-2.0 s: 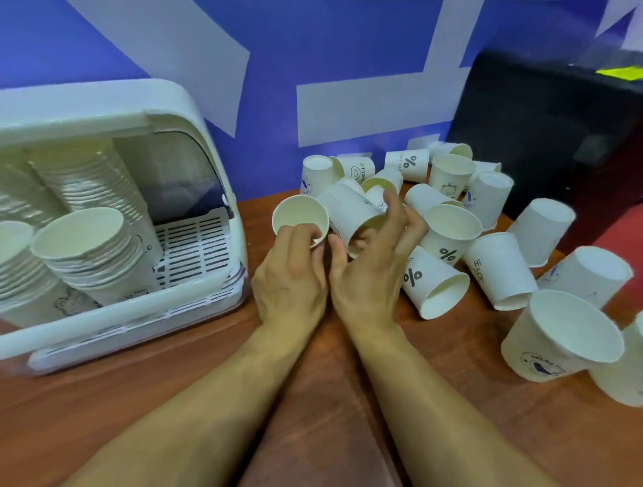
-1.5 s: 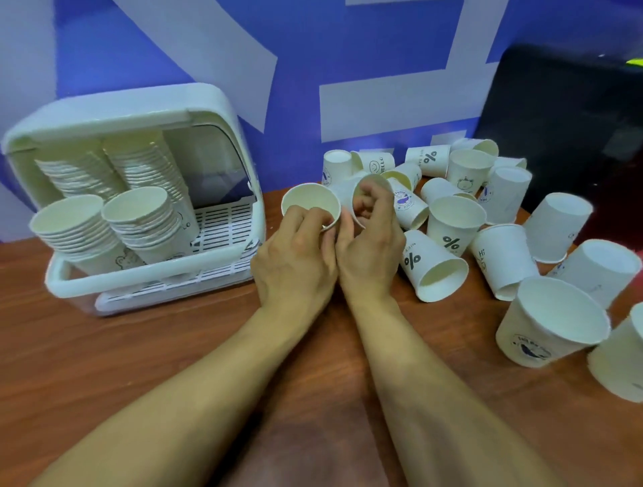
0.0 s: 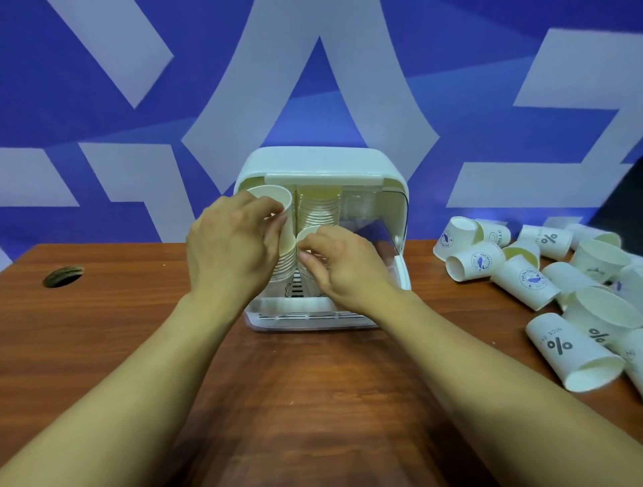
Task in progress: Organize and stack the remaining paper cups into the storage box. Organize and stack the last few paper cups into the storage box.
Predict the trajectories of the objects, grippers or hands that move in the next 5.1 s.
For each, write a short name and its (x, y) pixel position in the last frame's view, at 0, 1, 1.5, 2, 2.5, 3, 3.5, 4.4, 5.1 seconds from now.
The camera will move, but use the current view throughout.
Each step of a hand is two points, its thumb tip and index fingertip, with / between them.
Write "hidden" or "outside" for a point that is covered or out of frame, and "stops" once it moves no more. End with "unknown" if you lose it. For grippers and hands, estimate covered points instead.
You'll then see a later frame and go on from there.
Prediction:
white paper cup: (272, 209) (293, 241) (304, 259) (304, 259) (304, 259) (304, 259) hidden hidden hidden
white paper cup: (309, 239) (328, 244) (328, 244) (328, 244) (328, 244) (328, 244) (328, 244) hidden hidden
paper cup with percent sign: (573, 351) (573, 351) (577, 358) (582, 365) (583, 361) (506, 292) (311, 208) (267, 209) (272, 229)
paper cup with blue whale logo: outside outside outside outside outside (556, 320) (371, 203) (315, 233) (318, 232)
left hand: (281, 213)/(277, 212) (318, 246)/(322, 229) (535, 286)/(546, 265) (558, 371)/(608, 369) (566, 354)/(567, 351) (522, 318)/(510, 311) (310, 213)/(312, 208) (273, 216)/(278, 209) (287, 238)/(292, 239)
right hand: (302, 253)/(302, 253) (330, 251)/(327, 234) (552, 295)/(539, 270) outside outside (584, 334)/(570, 315) (376, 212)/(371, 186) (300, 250)/(295, 245) (303, 251)/(298, 241)

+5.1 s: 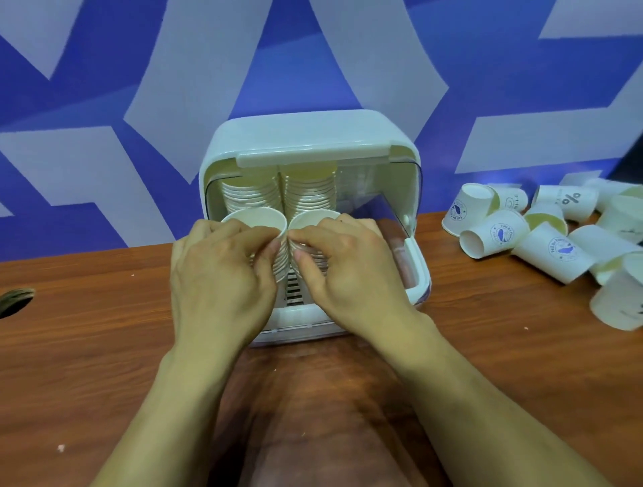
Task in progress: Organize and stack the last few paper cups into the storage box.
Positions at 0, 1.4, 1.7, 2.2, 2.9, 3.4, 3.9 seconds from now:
paper cup with percent sign: (255, 223) (244, 235) (244, 235) (244, 235) (244, 235) (244, 235) hidden
paper cup with blue whale logo: (494, 233) (494, 233) (506, 229) (502, 251) (507, 275) (499, 220) (240, 151)
paper cup with blue whale logo: (553, 253) hidden (540, 235) (518, 259) (561, 309) (505, 205) (335, 166)
left hand: (276, 236)/(282, 235) (535, 248)/(538, 229) (515, 245)/(504, 226) (532, 280)/(501, 217) (517, 281)/(510, 262) (523, 240)/(500, 238) (267, 177)/(267, 180)
right hand: (298, 249)/(290, 237) (548, 209)/(553, 193) (535, 244)/(544, 209) (531, 261)/(527, 233) (536, 289)/(533, 276) (520, 215)/(517, 219) (345, 177)/(347, 175)

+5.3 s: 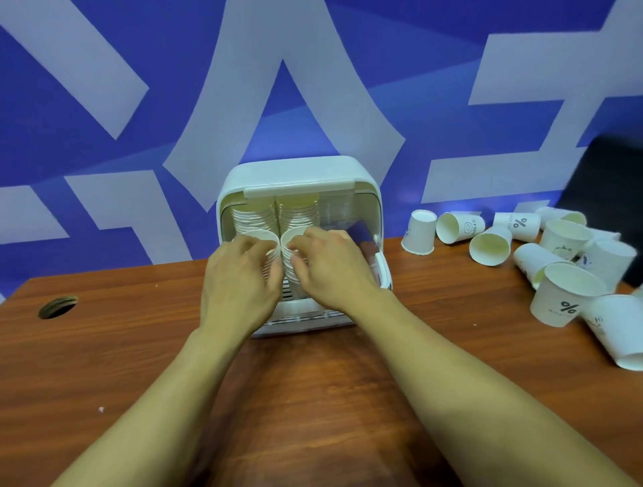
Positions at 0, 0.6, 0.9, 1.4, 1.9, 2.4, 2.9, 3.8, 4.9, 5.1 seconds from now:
paper cup with deer print: (491, 245) (491, 245) (491, 245) (490, 242) (477, 254) (312, 209) (240, 207) (245, 200) (247, 236) (247, 242)
paper cup with percent sign: (564, 294) (564, 294) (564, 294) (567, 278) (523, 273) (374, 209) (298, 212) (295, 234) (324, 238) (324, 238)
left hand: (275, 257)/(273, 248) (473, 264)/(476, 246) (511, 271)/(515, 257) (516, 271)/(517, 265) (480, 265)/(486, 262) (319, 218)/(328, 199) (236, 205)/(241, 190) (250, 226)/(265, 204) (276, 250)/(278, 240) (328, 245)/(332, 228)
right hand: (290, 252)/(288, 248) (490, 250)/(489, 237) (551, 275)/(558, 259) (525, 293)/(528, 282) (528, 283)/(523, 271) (385, 223)/(386, 189) (307, 228)/(290, 210) (292, 260)/(279, 245) (290, 255)/(285, 237) (342, 254)/(338, 234)

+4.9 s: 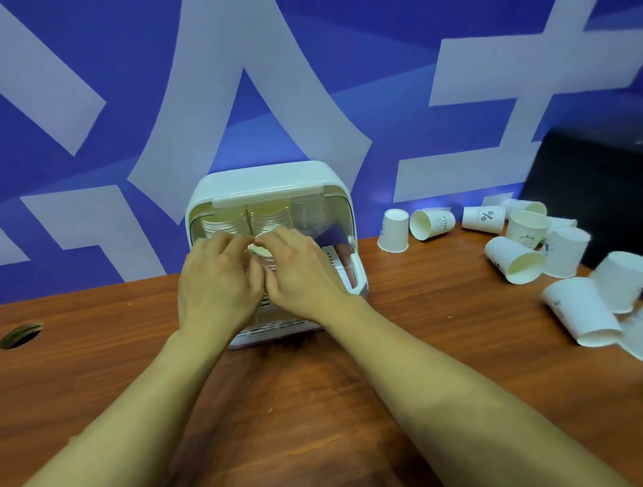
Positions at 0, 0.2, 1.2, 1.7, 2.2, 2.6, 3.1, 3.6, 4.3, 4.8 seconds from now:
white paper cup: (514, 259) (514, 259) (517, 259) (476, 256) (305, 197) (199, 199) (221, 233) (220, 240) (220, 250) (220, 250)
paper cup with black lettering: (582, 311) (582, 311) (555, 289) (521, 296) (365, 194) (269, 202) (264, 240) (268, 242) stops
left hand: (249, 258)/(250, 247) (300, 249)/(302, 233) (494, 269)/(500, 260) (473, 271)/(467, 269) (317, 211)/(306, 221) (205, 218)/(199, 227) (228, 244)/(223, 257) (266, 258)/(260, 240) (423, 255)/(405, 230) (385, 230)/(373, 225)
right hand: (263, 262)/(257, 244) (314, 257)/(309, 237) (548, 299)/(549, 266) (524, 286)/(524, 279) (371, 201)/(375, 199) (267, 221)/(276, 223) (255, 251)/(259, 253) (277, 247)/(276, 235) (428, 238)/(427, 221) (411, 220)/(411, 230)

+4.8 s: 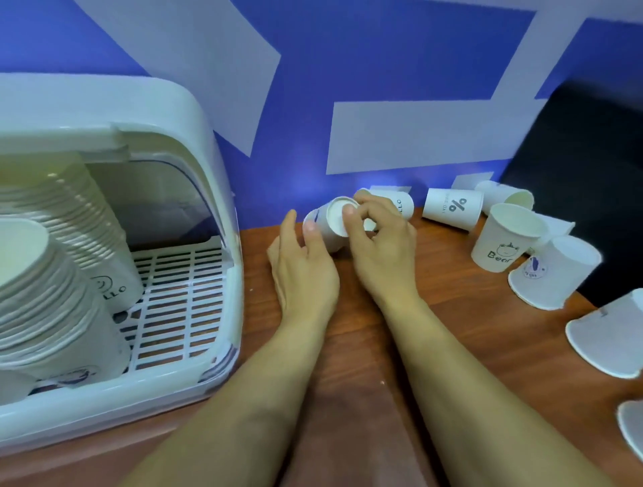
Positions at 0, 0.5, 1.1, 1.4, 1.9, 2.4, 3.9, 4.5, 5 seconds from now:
paper cup with blue whale logo: (330, 223) (333, 239) (323, 226) (347, 215) outside hidden hidden hidden hidden
paper cup with HELLO smiley: (387, 205) (379, 205) (390, 199) (403, 166) (217, 119) outside (4, 247) stops
paper cup with blue whale logo: (632, 426) (632, 426) (632, 426) (632, 426) (632, 426) (632, 426) (632, 426) (632, 426) outside
left hand: (307, 224)/(294, 210) (318, 229)/(312, 233) (338, 242)/(334, 242) (372, 251)/(370, 243) unknown
right hand: (349, 211)/(348, 227) (381, 215)/(362, 221) (394, 235)/(405, 190) (389, 205)/(396, 197) (21, 191)/(104, 227) outside (101, 467)/(130, 371) outside outside

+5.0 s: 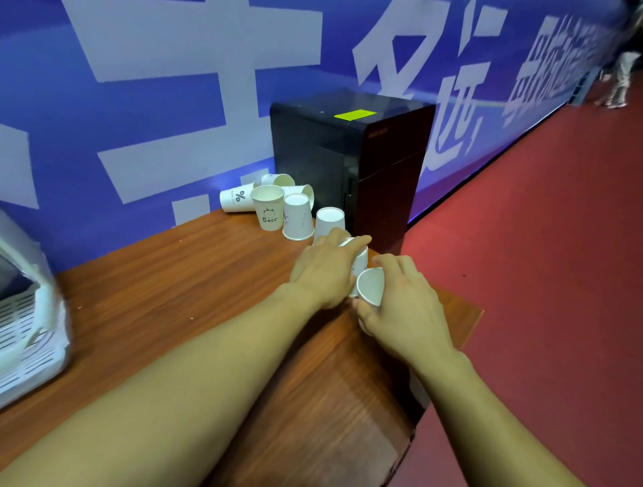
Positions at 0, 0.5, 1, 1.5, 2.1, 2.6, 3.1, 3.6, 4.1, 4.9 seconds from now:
paper cup with blue whale logo: (355, 261) (278, 247) (42, 296) outside outside outside outside outside outside hidden
paper cup with percent sign: (371, 291) (304, 290) (34, 276) outside outside outside outside outside outside hidden
left hand: (357, 273)/(367, 234) (280, 272)/(245, 257) outside outside outside outside outside outside (173, 256)/(173, 227) (303, 223)/(300, 202)
right hand: (354, 298)/(373, 263) (287, 285)/(303, 245) (24, 303)/(49, 290) outside outside outside outside outside (195, 244)/(199, 216) (309, 238)/(319, 217)

